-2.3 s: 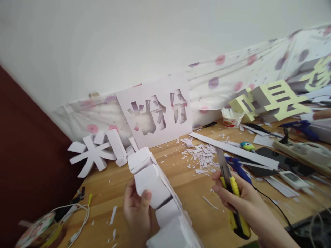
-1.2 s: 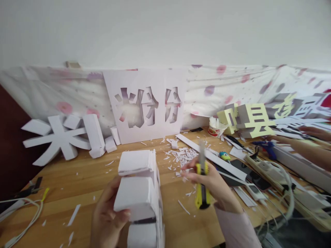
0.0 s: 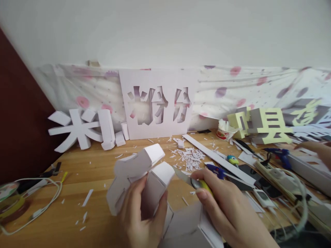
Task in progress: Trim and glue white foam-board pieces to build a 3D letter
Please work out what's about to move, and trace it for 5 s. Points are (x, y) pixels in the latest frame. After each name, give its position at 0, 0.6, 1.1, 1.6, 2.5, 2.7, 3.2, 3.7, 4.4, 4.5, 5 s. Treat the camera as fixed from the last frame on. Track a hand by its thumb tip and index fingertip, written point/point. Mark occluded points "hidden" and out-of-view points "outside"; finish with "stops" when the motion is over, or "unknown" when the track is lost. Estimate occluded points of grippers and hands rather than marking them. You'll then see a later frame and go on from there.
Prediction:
white 3D foam-board character 粉: (160, 203) (157, 199) (154, 197) (169, 207) (163, 200) (163, 201) (160, 200) (158, 198) (152, 195) (152, 195) (155, 196)
yellow and black utility knife: (201, 186) (216, 188) (232, 190) (200, 204) (194, 194) (198, 203) (194, 209) (193, 202) (194, 186) (191, 192) (189, 192)

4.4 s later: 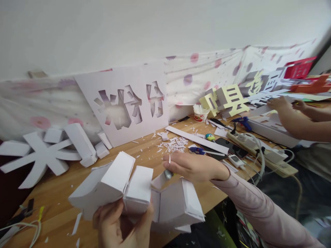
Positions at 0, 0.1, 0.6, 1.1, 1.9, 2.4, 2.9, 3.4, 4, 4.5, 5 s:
yellow and black utility knife: (171, 172) (167, 179) (166, 180) (168, 176) (164, 187) (166, 185) (167, 179) (166, 177) (162, 186) (164, 179) (166, 165)
left hand: (144, 194)/(123, 204) (144, 195)/(122, 203) (149, 195)/(127, 206) (139, 197)/(116, 209) (141, 197)/(124, 208) (141, 200)/(120, 215) (138, 201)/(122, 207) (143, 201)/(120, 214) (145, 198)/(121, 211) (143, 198)/(121, 212) (134, 187)/(111, 197)
right hand: (163, 163)/(173, 170) (159, 173)/(171, 179) (156, 174)/(168, 184) (158, 167)/(169, 174) (154, 182)/(165, 190) (158, 176)/(165, 191) (159, 167)/(169, 178) (160, 165)/(164, 178) (154, 175)/(162, 188) (156, 172)/(163, 183) (160, 154)/(170, 164)

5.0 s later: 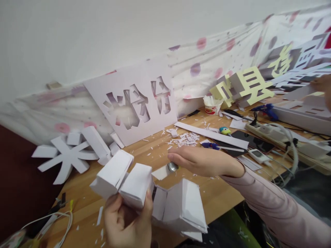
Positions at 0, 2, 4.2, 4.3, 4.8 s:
white 3D foam-board character 粉: (150, 196) hidden hidden (147, 188) hidden
yellow and black utility knife: (175, 165) (169, 174) (192, 160) (191, 160) (191, 166)
right hand: (168, 153)/(180, 164) (161, 174)/(171, 176) (173, 161)/(175, 157) (173, 162)/(175, 153) unknown

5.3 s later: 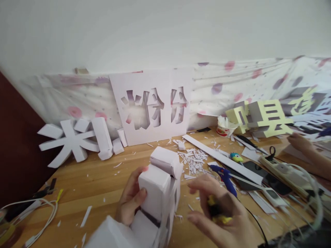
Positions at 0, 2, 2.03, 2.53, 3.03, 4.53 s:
white 3D foam-board character 粉: hidden (141, 192) (142, 191) (148, 174) (141, 173) (132, 176)
yellow and black utility knife: (216, 210) (169, 168) (169, 168) (181, 147) (195, 166) (178, 201)
right hand: (185, 206)/(189, 189) (150, 163)/(163, 156) (151, 161)/(164, 155) (164, 144)/(175, 146) (180, 155)/(182, 156) (164, 187)/(164, 183)

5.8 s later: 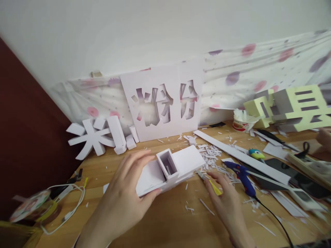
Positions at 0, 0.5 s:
yellow and black utility knife: (217, 191) (229, 203)
left hand: (153, 180)/(154, 159) (157, 179)/(158, 188)
right hand: (207, 179)/(206, 174) (176, 177)/(179, 161)

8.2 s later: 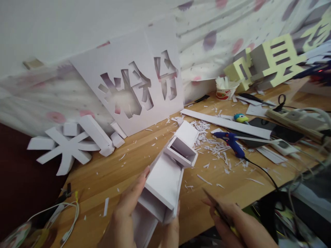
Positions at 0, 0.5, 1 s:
yellow and black utility knife: hidden (218, 216) (208, 225)

